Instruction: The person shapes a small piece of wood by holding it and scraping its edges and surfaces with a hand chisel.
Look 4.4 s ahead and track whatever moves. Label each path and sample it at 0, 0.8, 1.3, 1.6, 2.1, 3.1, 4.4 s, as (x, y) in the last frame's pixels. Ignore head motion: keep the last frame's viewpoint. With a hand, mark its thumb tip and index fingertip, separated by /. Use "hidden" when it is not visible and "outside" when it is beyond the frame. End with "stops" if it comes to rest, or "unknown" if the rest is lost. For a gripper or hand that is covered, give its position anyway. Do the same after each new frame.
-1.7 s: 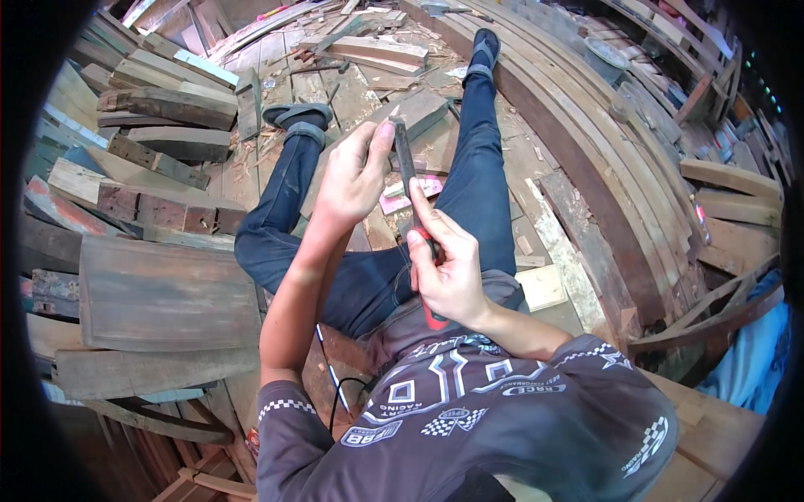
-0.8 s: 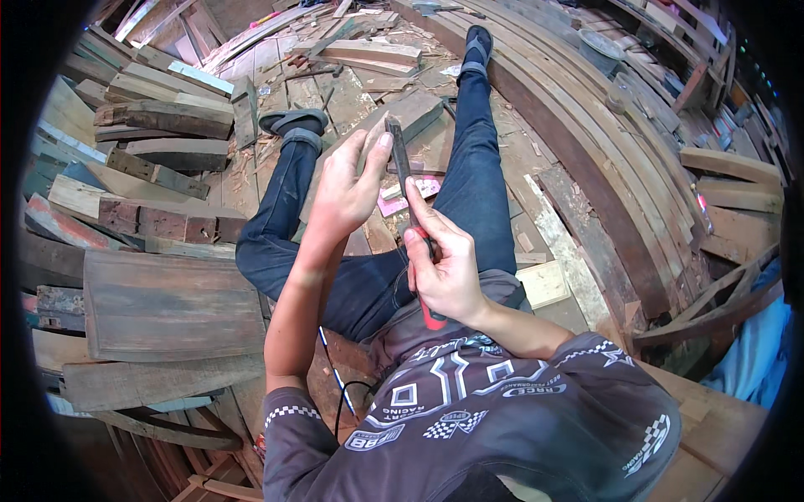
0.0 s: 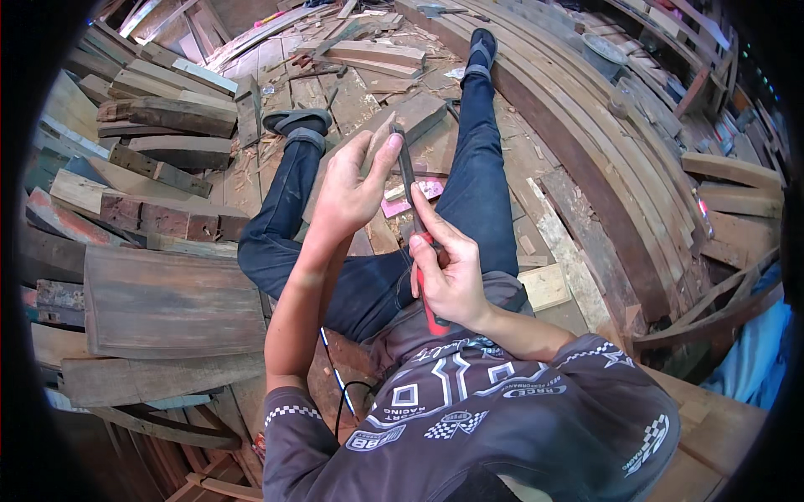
red-handled chisel: (417, 221) (414, 217) (416, 218) (427, 208) (432, 198) (454, 183) (398, 215)
pointed wooden stick: (344, 248) (348, 254) (344, 253) (350, 254) (331, 244) (308, 235) (324, 249)
left hand: (395, 140)/(387, 149) (388, 138)/(390, 164) (390, 136)/(386, 153) (399, 136)/(390, 152) (377, 133)/(380, 153) (344, 105)/(360, 130) (360, 132)/(360, 132)
right hand: (416, 239)/(415, 192) (413, 234)/(410, 184) (414, 240)/(413, 192) (420, 224)/(423, 177) (428, 185)/(419, 155) (449, 203)/(450, 146) (398, 246)/(396, 193)

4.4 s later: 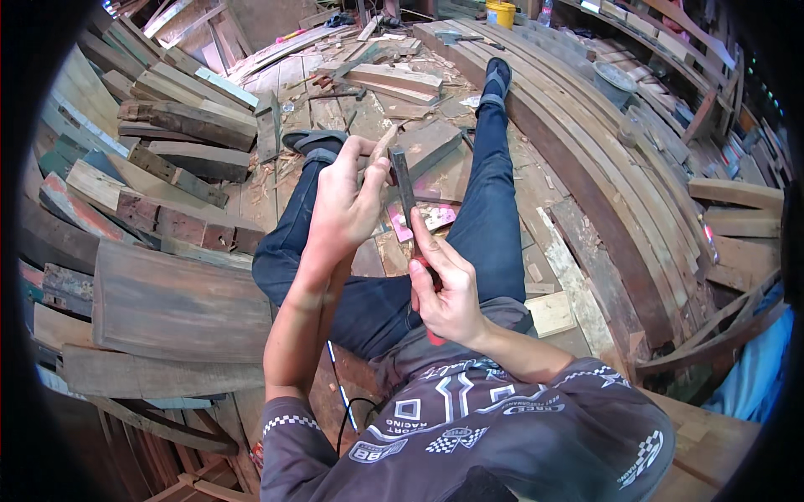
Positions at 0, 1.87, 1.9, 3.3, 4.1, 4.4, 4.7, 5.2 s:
left hand: (384, 158)/(384, 158) (392, 148)/(392, 175) (389, 143)/(388, 173) (405, 168)/(403, 181) (408, 167)/(398, 191) (408, 171)/(407, 182) (408, 170)/(402, 188) (408, 167)/(402, 195)
right hand: (414, 268)/(414, 218) (421, 277)/(426, 226) (421, 278)/(427, 225) (424, 260)/(425, 204) (422, 264)/(425, 207) stops

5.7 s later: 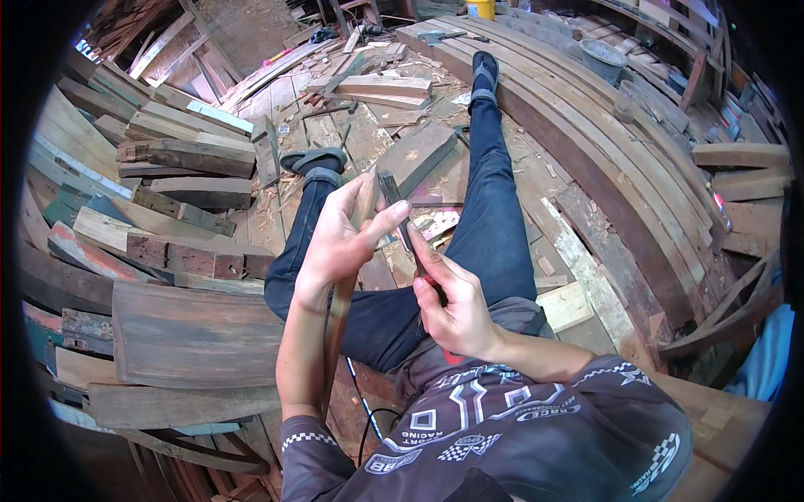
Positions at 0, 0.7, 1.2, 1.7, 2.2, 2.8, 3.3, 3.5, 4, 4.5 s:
left hand: (402, 196)/(396, 204) (399, 192)/(395, 202) (397, 189)/(397, 198) (401, 191)/(404, 201) (404, 194)/(402, 204) (397, 186)/(402, 204) (379, 184)/(377, 210) (375, 183)/(373, 208) (387, 188)/(393, 211) (356, 179)/(364, 198)

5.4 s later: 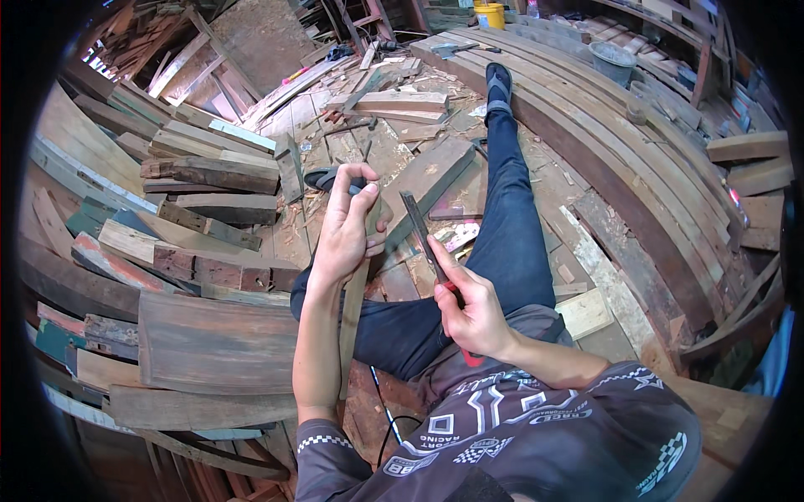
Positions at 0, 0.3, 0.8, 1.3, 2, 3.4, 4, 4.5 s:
pointed wooden stick: (354, 295) (356, 296) (356, 296) (349, 296) (370, 301) (370, 310) (373, 310) (365, 303)
left hand: (372, 184)/(375, 177) (376, 187)/(378, 180) (373, 187)/(381, 178) (370, 184)/(375, 180) (399, 198)/(403, 196) (403, 207)/(408, 200) (405, 209)/(408, 207) (386, 201)/(390, 188)

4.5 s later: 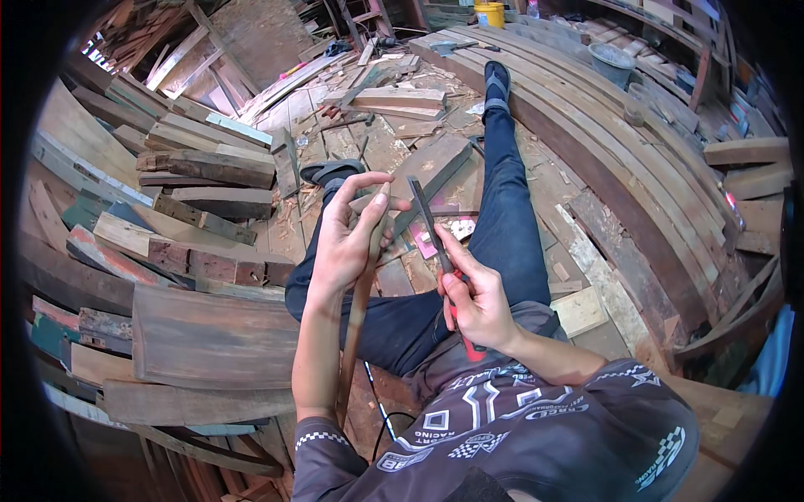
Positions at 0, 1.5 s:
pointed wooden stick: (361, 296) (377, 266)

